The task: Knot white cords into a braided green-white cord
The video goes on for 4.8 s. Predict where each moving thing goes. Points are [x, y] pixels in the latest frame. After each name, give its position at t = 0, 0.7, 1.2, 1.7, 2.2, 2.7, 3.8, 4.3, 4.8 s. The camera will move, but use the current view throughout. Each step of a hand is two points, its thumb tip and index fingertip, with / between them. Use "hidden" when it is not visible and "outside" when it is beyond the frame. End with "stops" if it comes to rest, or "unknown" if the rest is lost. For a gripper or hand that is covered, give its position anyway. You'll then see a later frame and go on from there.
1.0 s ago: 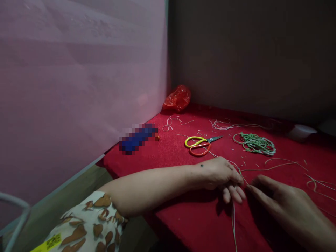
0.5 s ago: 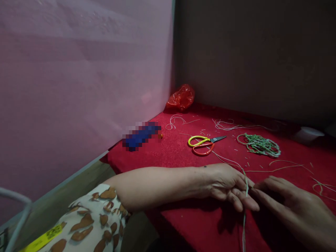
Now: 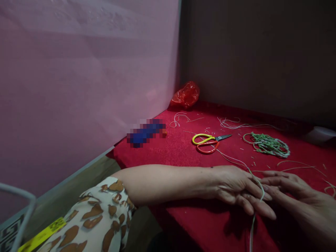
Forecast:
white cords: [258, 185] [262, 190] [256, 175] [253, 171] [253, 172] stops
left hand: [267, 201]/[283, 205] [265, 206]/[272, 209] [222, 135]/[214, 137] [248, 162]/[244, 166] [250, 170]/[250, 172] [251, 175]/[244, 177] [246, 204]/[240, 201] [246, 203]/[240, 202] [249, 202]/[236, 199]
right hand: [267, 182]/[257, 186] [267, 182]/[264, 188] [267, 180]/[270, 186] [270, 178]/[265, 177] [268, 181]/[258, 170] [255, 177]/[251, 179] outside outside unknown

